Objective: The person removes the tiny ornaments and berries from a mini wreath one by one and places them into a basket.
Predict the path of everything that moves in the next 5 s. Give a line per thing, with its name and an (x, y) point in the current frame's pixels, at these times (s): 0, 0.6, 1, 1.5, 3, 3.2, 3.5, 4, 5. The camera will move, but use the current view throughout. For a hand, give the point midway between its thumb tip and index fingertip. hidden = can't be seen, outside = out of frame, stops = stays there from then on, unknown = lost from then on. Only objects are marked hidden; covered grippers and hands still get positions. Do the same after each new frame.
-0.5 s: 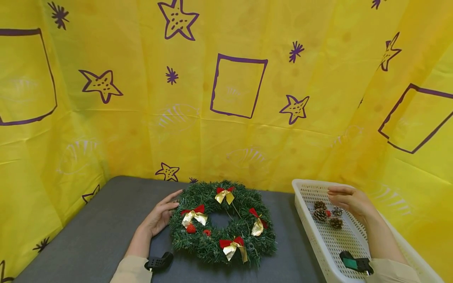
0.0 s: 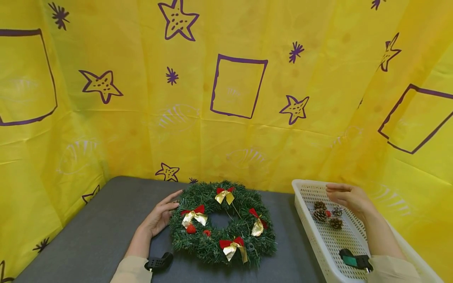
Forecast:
right hand: (327, 191) (326, 184) (316, 178) (306, 175) (264, 190) (258, 193) (247, 200) (234, 207) (204, 224)

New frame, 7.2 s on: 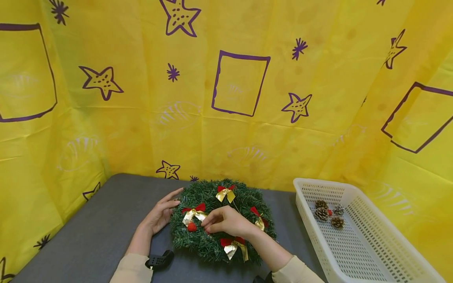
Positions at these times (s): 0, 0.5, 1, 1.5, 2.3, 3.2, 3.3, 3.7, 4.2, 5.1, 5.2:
small red berry ornament: (208, 231) (208, 228) (210, 222) (215, 216) (230, 197) (247, 183) (250, 182) (261, 177) (274, 176) (300, 175) (304, 174)
right hand: (201, 230) (203, 224) (206, 219) (211, 213) (227, 195) (246, 180) (248, 179) (260, 175) (274, 174) (303, 172) (306, 172)

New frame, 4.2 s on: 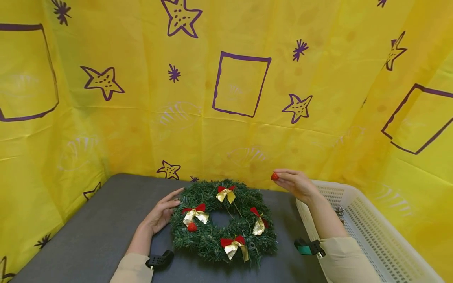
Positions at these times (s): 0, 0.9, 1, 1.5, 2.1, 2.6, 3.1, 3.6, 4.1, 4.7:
small red berry ornament: (275, 177) (300, 175) (303, 175) (316, 178) (324, 185) (330, 191) (332, 194) (347, 267) stops
right hand: (274, 174) (303, 172) (306, 173) (319, 176) (327, 184) (333, 189) (335, 192) (336, 193) (336, 192) (334, 188)

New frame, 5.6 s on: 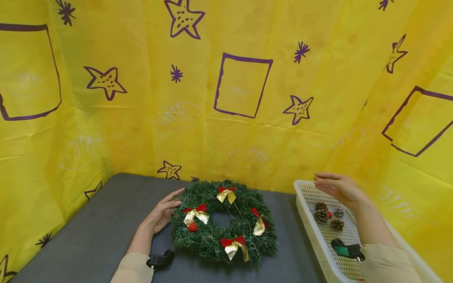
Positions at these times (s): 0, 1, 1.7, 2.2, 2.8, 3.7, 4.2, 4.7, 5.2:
right hand: (319, 179) (279, 183) (252, 193) (235, 202) (218, 212) (198, 220) (191, 223) (189, 226) (188, 231)

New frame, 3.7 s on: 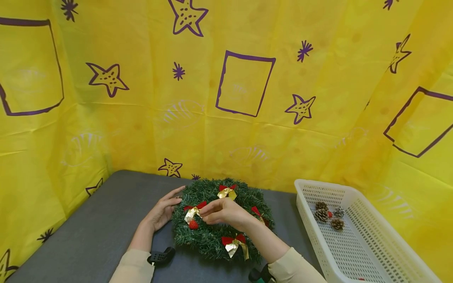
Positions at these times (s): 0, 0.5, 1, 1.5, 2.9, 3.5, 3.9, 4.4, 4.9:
small red berry ornament: (194, 225) (194, 225) (193, 225) (194, 226) (203, 216) (213, 207) (218, 203) (227, 198) (239, 192)
right hand: (198, 218) (191, 221) (190, 224) (189, 229) (199, 217) (209, 208) (215, 204) (224, 197) (236, 192)

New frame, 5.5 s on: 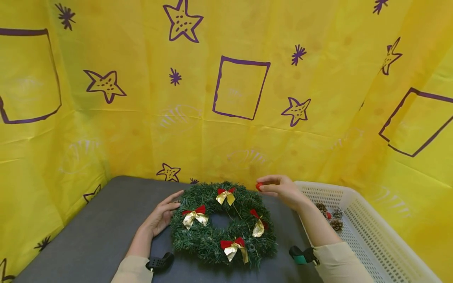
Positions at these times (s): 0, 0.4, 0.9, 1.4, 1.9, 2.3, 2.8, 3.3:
small red berry ornament: (259, 187) (273, 185) (292, 181) (307, 182) (316, 186) (322, 191) (323, 200) (321, 206)
right hand: (256, 186) (271, 184) (289, 180) (308, 182) (318, 186) (324, 190) (323, 199) (320, 206)

